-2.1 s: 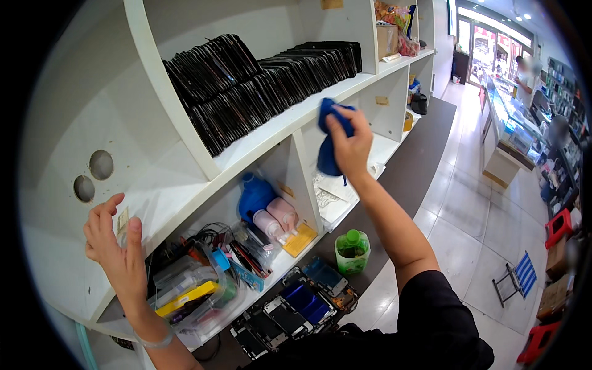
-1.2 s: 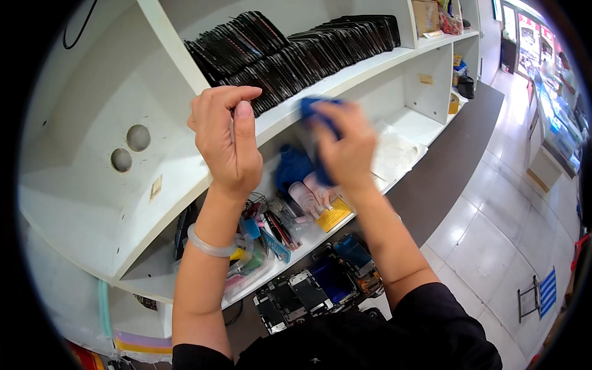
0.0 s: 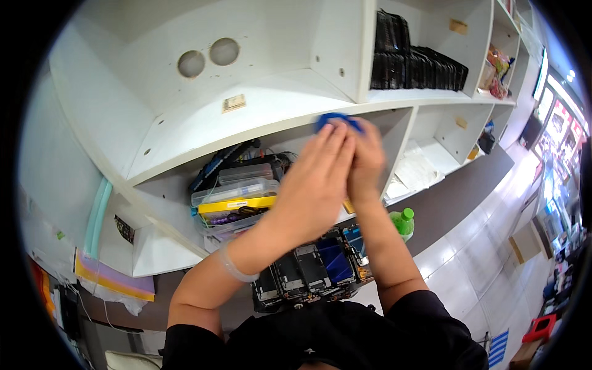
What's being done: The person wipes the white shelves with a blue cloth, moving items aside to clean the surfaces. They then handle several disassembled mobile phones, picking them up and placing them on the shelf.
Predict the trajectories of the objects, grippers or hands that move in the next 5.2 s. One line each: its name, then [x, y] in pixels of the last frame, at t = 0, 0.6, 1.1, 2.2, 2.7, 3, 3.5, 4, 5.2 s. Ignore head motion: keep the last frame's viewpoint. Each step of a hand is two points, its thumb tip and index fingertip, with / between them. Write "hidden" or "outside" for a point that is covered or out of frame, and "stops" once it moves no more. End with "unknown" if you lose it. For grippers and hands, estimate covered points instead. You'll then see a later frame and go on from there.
blue cloth: [337, 125] [275, 135] [254, 145] [265, 139] [240, 146] [172, 172] [209, 156] [218, 149] [182, 166]
left hand: [338, 180]/[348, 140] [290, 191]/[288, 140] [263, 188]/[255, 151] [288, 176]/[277, 143] [256, 186]/[239, 154] [203, 195]/[172, 174] [239, 192]/[206, 159] [239, 182]/[218, 151] [205, 191]/[180, 167]
right hand: [339, 140]/[340, 122] [286, 154]/[288, 140] [255, 164]/[258, 148] [273, 160]/[274, 144] [244, 165]/[241, 151] [184, 190]/[177, 175] [212, 178]/[208, 161] [218, 174]/[218, 157] [192, 185]/[189, 171]

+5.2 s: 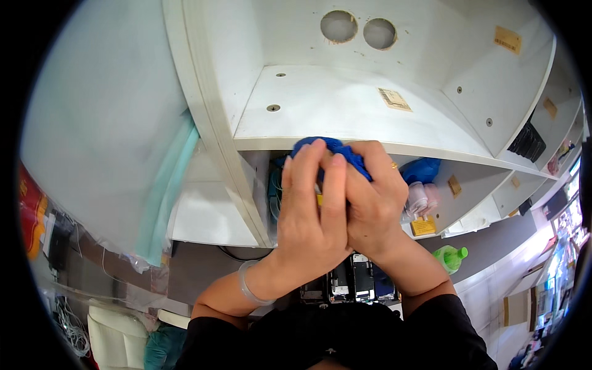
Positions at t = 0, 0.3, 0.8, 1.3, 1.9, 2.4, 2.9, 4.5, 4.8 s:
blue cloth: [331, 152] [356, 153] [293, 169] [217, 104] [217, 84] [226, 94] [212, 78] [214, 32] hidden
clear plastic bag of report covers: [106, 129] [106, 129] [106, 129] [163, 144] [169, 126] [179, 116] [162, 73] [174, 28] [184, 28]
left hand: [353, 194]/[346, 158] [368, 195]/[358, 160] [323, 220]/[276, 176] [298, 189]/[206, 129] [312, 202]/[207, 136] [317, 181]/[189, 119] [273, 177]/[131, 115] [247, 173]/[127, 95] [277, 138]/[123, 62]
right hand: [337, 180]/[338, 162] [349, 177]/[350, 158] [296, 194]/[287, 183] [231, 130]/[211, 111] [228, 115]/[227, 107] [240, 123]/[235, 118] [229, 89]/[207, 85] [212, 41]/[193, 33] unknown

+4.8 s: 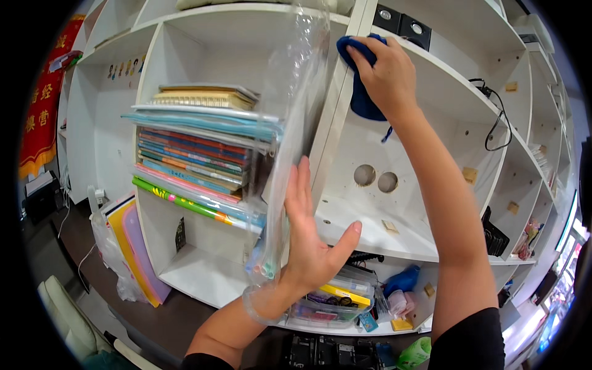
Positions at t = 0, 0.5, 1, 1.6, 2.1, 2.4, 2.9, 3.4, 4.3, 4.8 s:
blue cloth: [364, 79] [336, 152] [293, 298] [289, 279] [292, 350] [269, 325] [261, 344] [249, 359] [235, 354] [235, 354]
clear plastic bag of report covers: [291, 148] [277, 183] [184, 173] stops
left hand: [354, 229]/[298, 166] [358, 241]/[307, 182] [310, 337]/[283, 304] [311, 323]/[296, 289] [264, 331]/[263, 323] [273, 308]/[266, 298] [267, 324]/[263, 324] [249, 351]/[242, 344] [318, 360]/[308, 347] [327, 362]/[313, 344]
right hand: [350, 61]/[352, 55] [324, 143]/[324, 133] [278, 306]/[271, 292] [295, 289]/[289, 280] [292, 330]/[294, 327] [274, 306]/[267, 309] [264, 327]/[260, 330] [253, 351]/[256, 346] outside/[353, 361] outside/[346, 360]

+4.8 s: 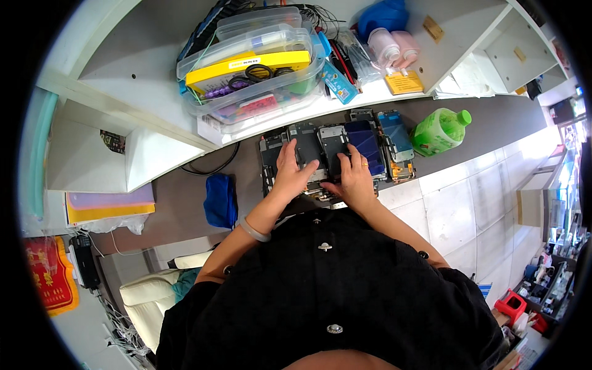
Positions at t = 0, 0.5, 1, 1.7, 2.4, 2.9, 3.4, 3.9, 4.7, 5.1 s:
stack of black phone screens: [335, 152] [348, 151] [358, 145] [356, 136] hidden hidden hidden [101, 3] hidden hidden
left hand: [316, 163]/[293, 141] [334, 158]/[328, 149] [358, 150]/[349, 146] [369, 138]/[353, 111] unknown
right hand: [329, 182]/[341, 153] [351, 171]/[356, 152] [365, 163]/[370, 148] [358, 198]/[380, 154] unknown

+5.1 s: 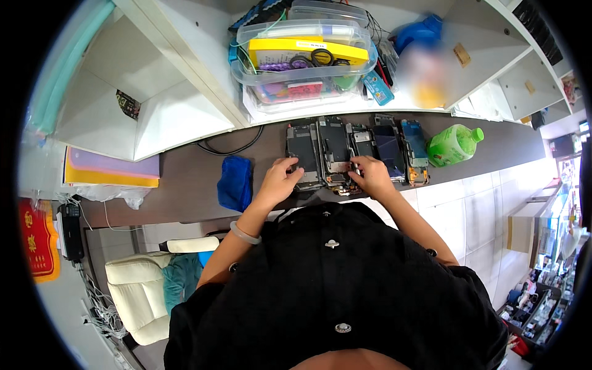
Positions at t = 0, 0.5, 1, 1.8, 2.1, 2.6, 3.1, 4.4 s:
stack of black and white phone screens: [334, 146] [336, 143] [350, 147] [355, 144] [359, 143] [367, 155] [378, 158] [529, 39]
left hand: [302, 170]/[295, 158] [329, 158]/[322, 147] [341, 155]/[343, 147] [342, 154]/[339, 145] [353, 154]/[345, 147] [362, 139]/[337, 135] [354, 130]/[355, 134] unknown
right hand: [352, 173]/[353, 161] [328, 179]/[338, 156] [343, 173]/[358, 148] [351, 173]/[357, 141] [350, 174]/[360, 149] [375, 178]/[375, 155] [373, 199]/[375, 141] [528, 61]/outside

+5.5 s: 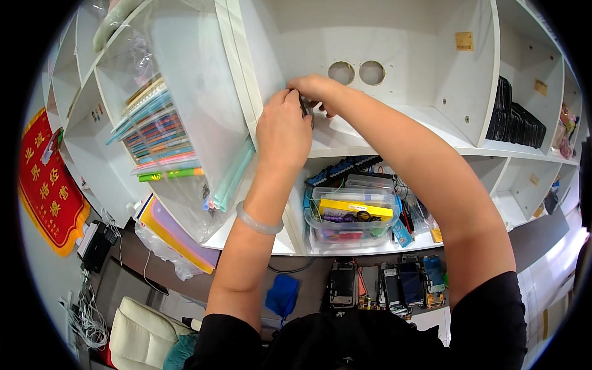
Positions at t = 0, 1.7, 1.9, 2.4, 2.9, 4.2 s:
left hand: [306, 117]/[296, 92] [332, 268]/[323, 251] [334, 288]/[326, 275] [339, 288]/[328, 276] [341, 288]/[330, 276] [351, 281]/[345, 270]

